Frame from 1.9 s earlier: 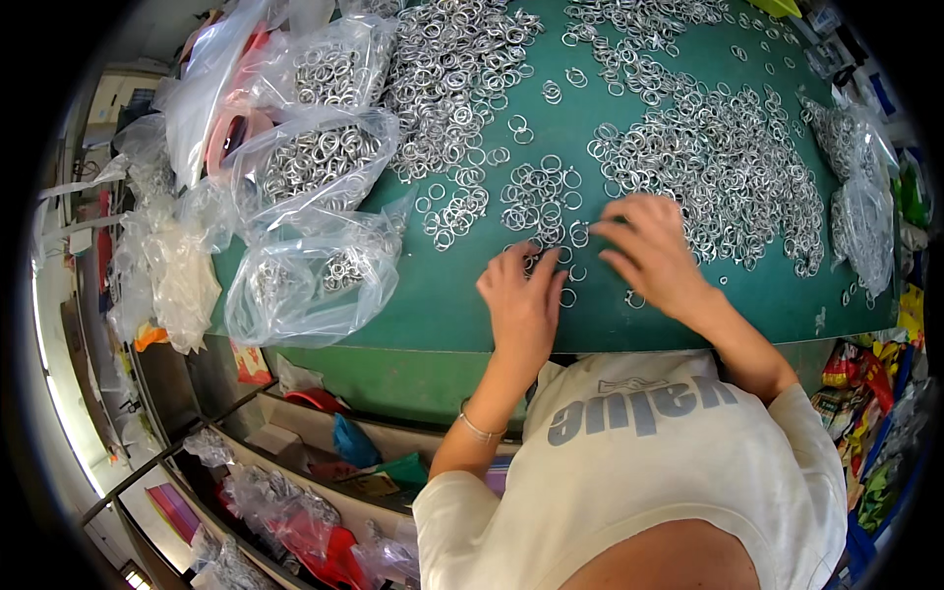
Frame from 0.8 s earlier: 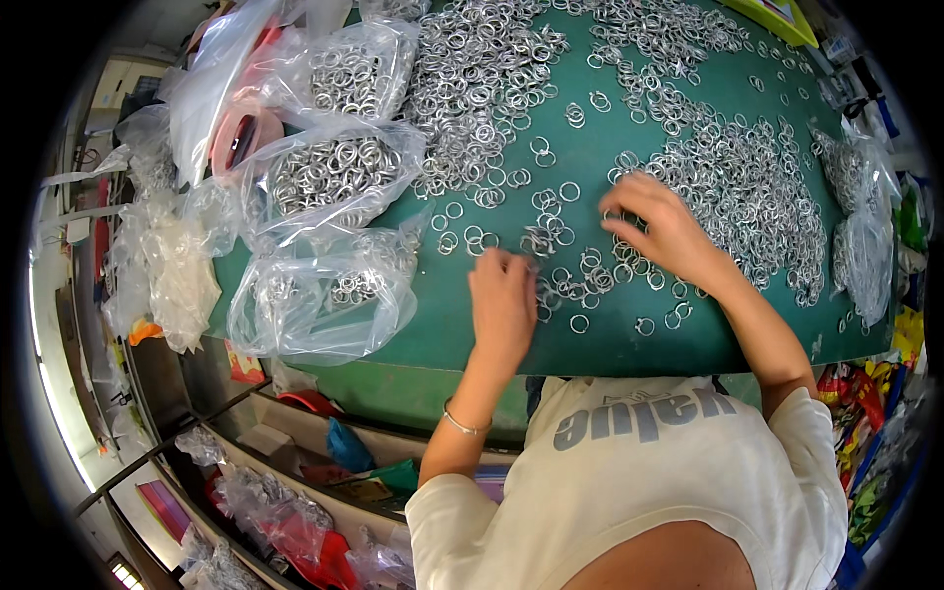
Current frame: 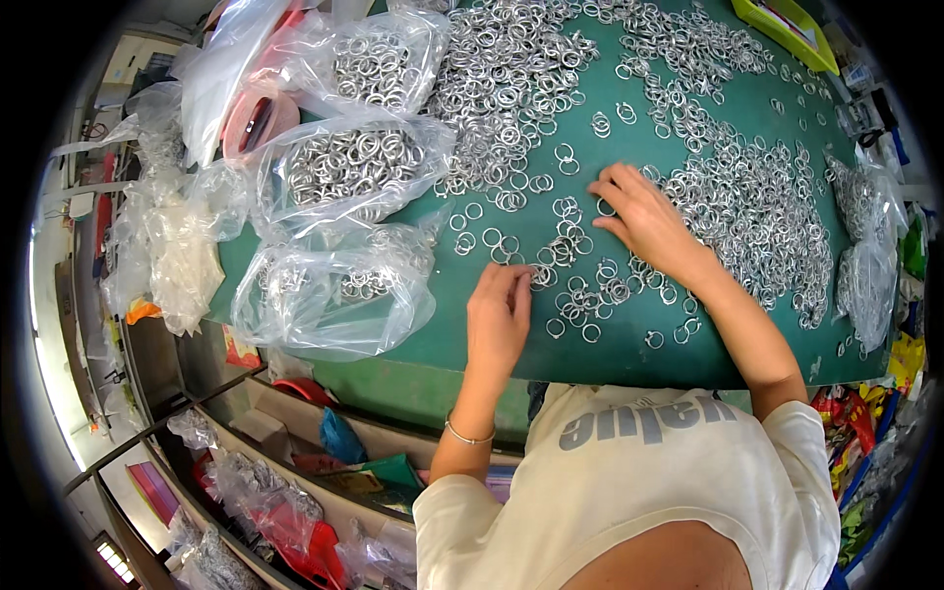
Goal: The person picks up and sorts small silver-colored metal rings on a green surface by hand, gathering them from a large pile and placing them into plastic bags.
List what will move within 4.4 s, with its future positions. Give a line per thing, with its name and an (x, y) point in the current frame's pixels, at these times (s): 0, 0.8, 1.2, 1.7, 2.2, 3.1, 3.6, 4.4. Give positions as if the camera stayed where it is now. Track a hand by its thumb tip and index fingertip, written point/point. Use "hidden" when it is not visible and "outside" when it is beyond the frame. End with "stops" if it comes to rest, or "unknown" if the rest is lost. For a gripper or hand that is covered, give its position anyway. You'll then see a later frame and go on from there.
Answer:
silver metal ring: hidden hidden hidden hidden hidden (512, 247) (524, 235) (507, 123)
left hand: (524, 279)/(520, 262) (471, 235)/(460, 226) (486, 256)/(487, 258) (482, 283)/(487, 283) (428, 260)/(416, 236) (511, 258)/(504, 243) (508, 238)/(522, 231) (505, 262)/(518, 247)
right hand: (607, 214)/(603, 194) (485, 79)/(473, 68) (516, 159)/(503, 149) (492, 206)/(487, 196) (539, 185)/(528, 185) (539, 249)/(528, 233) (530, 224)/(528, 216) (509, 113)/(510, 122)

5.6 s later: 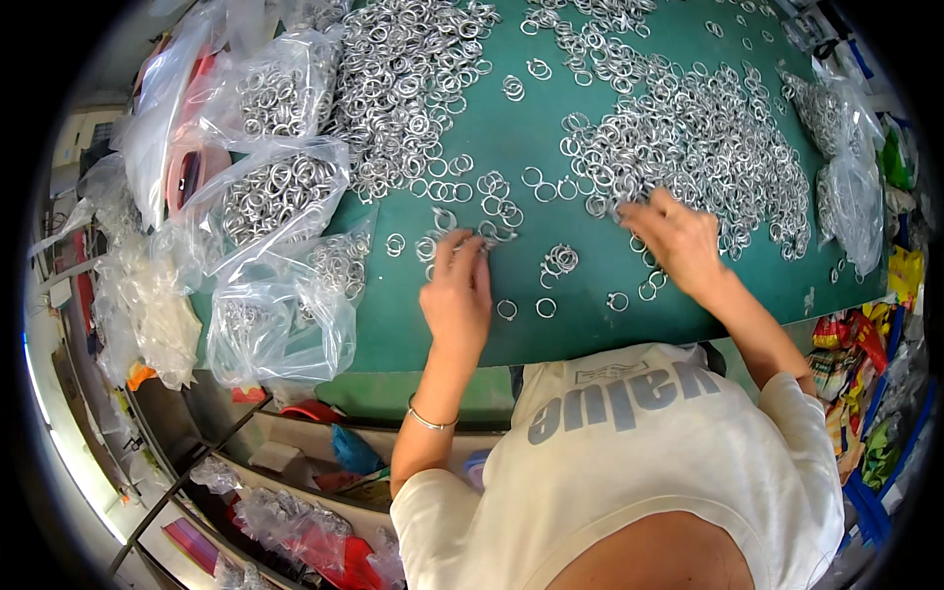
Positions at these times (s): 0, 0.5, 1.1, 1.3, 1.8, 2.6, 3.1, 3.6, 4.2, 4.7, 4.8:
small clump of silver rings: (559, 261) (559, 261) (471, 278) hidden hidden hidden hidden hidden hidden hidden hidden
left hand: (487, 254)/(483, 236) (446, 232)/(452, 212) (528, 305)/(514, 284) (521, 308)/(506, 288) (476, 280)/(459, 266) (415, 248)/(412, 245) (349, 322)/(339, 319) (310, 320)/(302, 320) (488, 245)/(480, 226) (504, 268)/(507, 257) (517, 278)/(524, 263)
right hand: (634, 223)/(626, 210) (620, 316)/(623, 289) (460, 309)/(469, 276) (315, 288)/(323, 260) (565, 278)/(555, 265) (568, 282)/(561, 268) (580, 200)/(586, 197) outside (555, 241)/(544, 211) (492, 199)/(496, 183) (473, 201)/(479, 185)

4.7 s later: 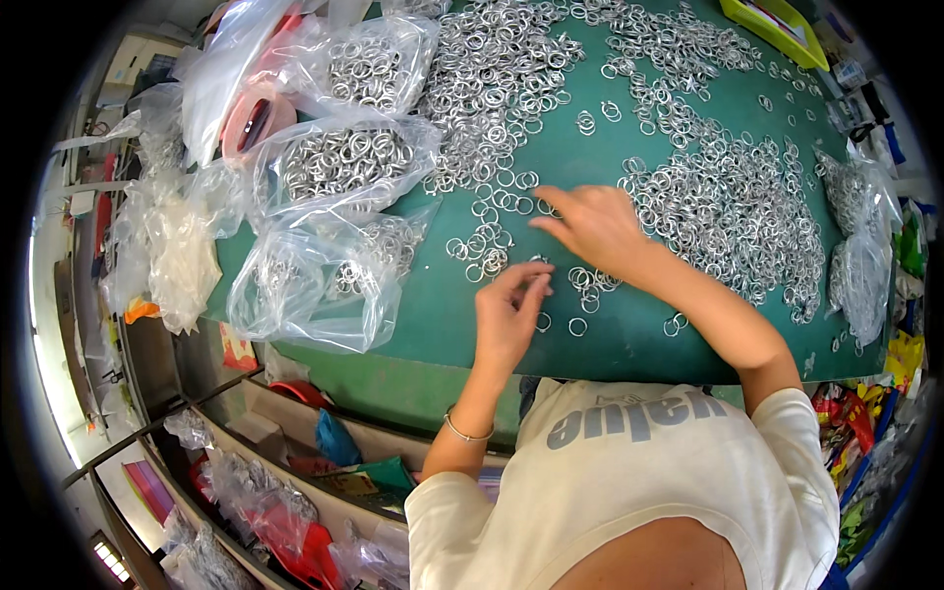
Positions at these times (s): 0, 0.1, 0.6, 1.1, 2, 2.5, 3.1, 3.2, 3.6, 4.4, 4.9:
small bunch of silver rings: hidden hidden hidden (551, 318) (569, 322) (583, 301) (597, 279) (600, 275) (608, 295) hidden hidden
left hand: (545, 284)/(549, 274) (556, 295)/(565, 283) (518, 283)/(519, 264) (529, 261)/(582, 273) (582, 284)/(592, 273) (574, 309)/(574, 289) (594, 287)/(593, 274) (594, 286)/(594, 274) (599, 292)/(602, 281) (684, 250)/(682, 193) (608, 229)/(605, 208)
right hand: (547, 219)/(553, 205) (528, 216)/(536, 204) (589, 203)/(592, 216) (578, 298)/(568, 293) (574, 229)/(558, 192) (694, 252)/(690, 228) (624, 291)/(618, 265) (621, 285)/(619, 269) (619, 294)/(609, 284) (654, 318)/(659, 300) (741, 298)/(753, 284)

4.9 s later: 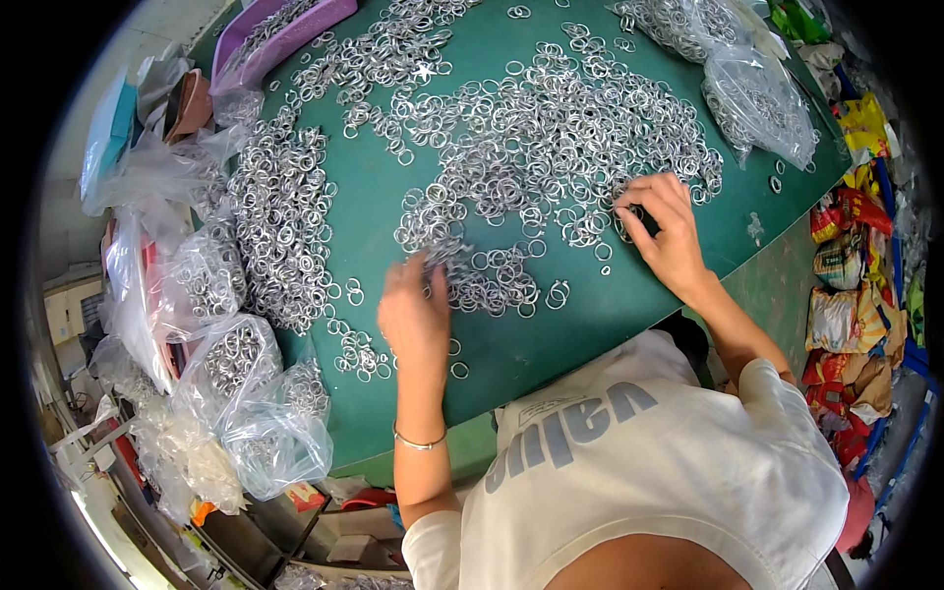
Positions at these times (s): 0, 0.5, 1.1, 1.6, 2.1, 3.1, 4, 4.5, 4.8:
handful of silver rings: hidden hidden hidden hidden hidden (506, 196) (438, 119) (448, 77) (495, 44)
left hand: (436, 268)/(421, 253) (478, 276)/(463, 263) (480, 319)/(488, 301) (473, 304)/(464, 285) (472, 266)/(473, 260) (462, 291)/(460, 287) (400, 181)/(387, 171) (392, 168)/(388, 171) (383, 192)/(378, 197)
right hand: (618, 226)/(619, 205) (556, 266)/(552, 251) (575, 294)/(568, 282) (529, 260)/(517, 244) (527, 216)/(508, 192) (488, 180)/(468, 194) (428, 129)/(432, 134) (436, 75)/(456, 85) (480, 39)/(500, 52)

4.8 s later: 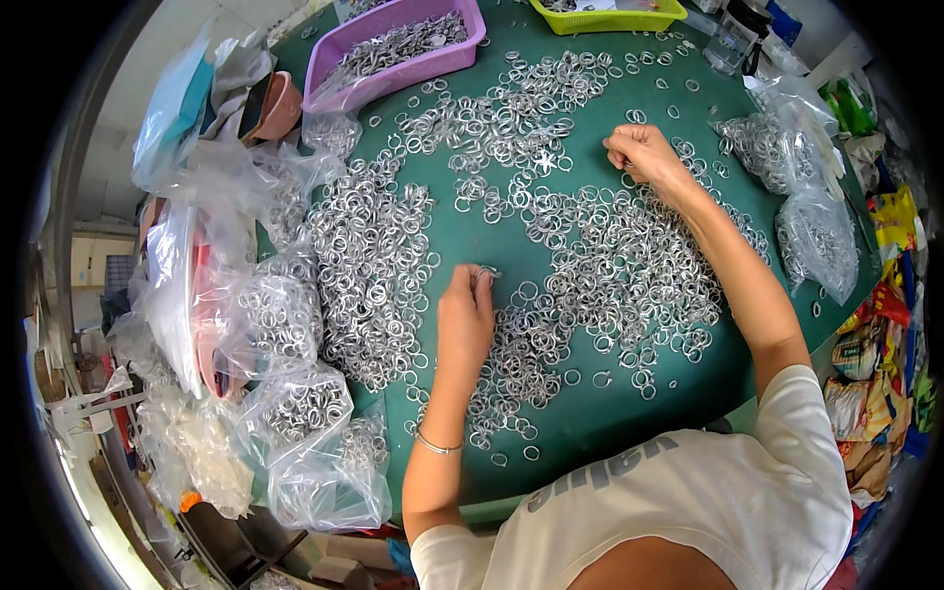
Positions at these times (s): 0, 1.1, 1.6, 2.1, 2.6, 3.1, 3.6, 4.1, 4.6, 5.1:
handful of silver rings: (617, 150) hidden (611, 144) (583, 157) (577, 163) (571, 169) (564, 176) (355, 398) (536, 343) (605, 280)
left hand: (488, 275)/(480, 277) (502, 288)/(508, 267) (503, 287)/(515, 275) (474, 189)/(470, 180) (465, 224)/(461, 221) (454, 259)/(445, 231) (483, 291)/(484, 276) (521, 391)/(523, 377) (486, 381)/(503, 375) (486, 318)/(495, 292)
right hand: (603, 141)/(620, 161) (587, 150)/(599, 153) (590, 129)/(599, 136) (571, 155)/(582, 166) (558, 150)/(550, 143) (555, 198)/(545, 191) (568, 167)/(562, 191) (355, 405)/(356, 391) (492, 313)/(481, 338) (596, 261)/(584, 278)

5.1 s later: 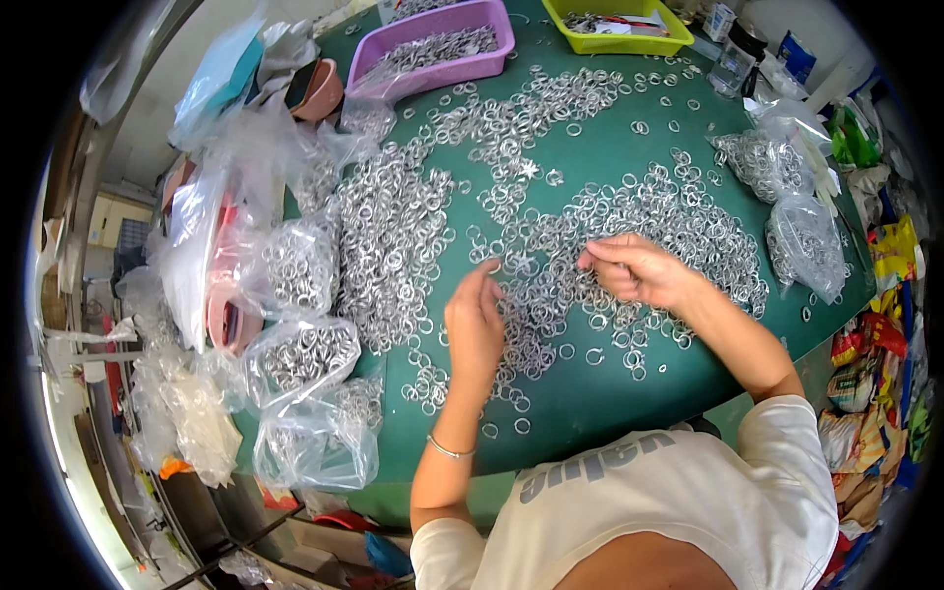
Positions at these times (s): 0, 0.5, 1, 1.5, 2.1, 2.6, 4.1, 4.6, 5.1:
handful of silver rings: (602, 260) (621, 208) (634, 168) (643, 138) (663, 115) (679, 98) hidden (615, 149) hidden
left hand: (491, 289)/(501, 266) (501, 268)/(513, 232) (481, 270)/(494, 229) (483, 266)/(497, 227) (483, 268)/(497, 237) (491, 265)/(500, 241) (500, 271)/(500, 252) (493, 239)/(487, 218) (497, 225)/(484, 210)
right hand: (594, 241)/(582, 258) (607, 169)/(599, 152) (639, 142)/(638, 126) (641, 141)/(641, 133) (668, 111)/(674, 106) (677, 75)/(668, 81) (623, 92)/(633, 85) (590, 129)/(593, 146) (525, 221)/(519, 204)

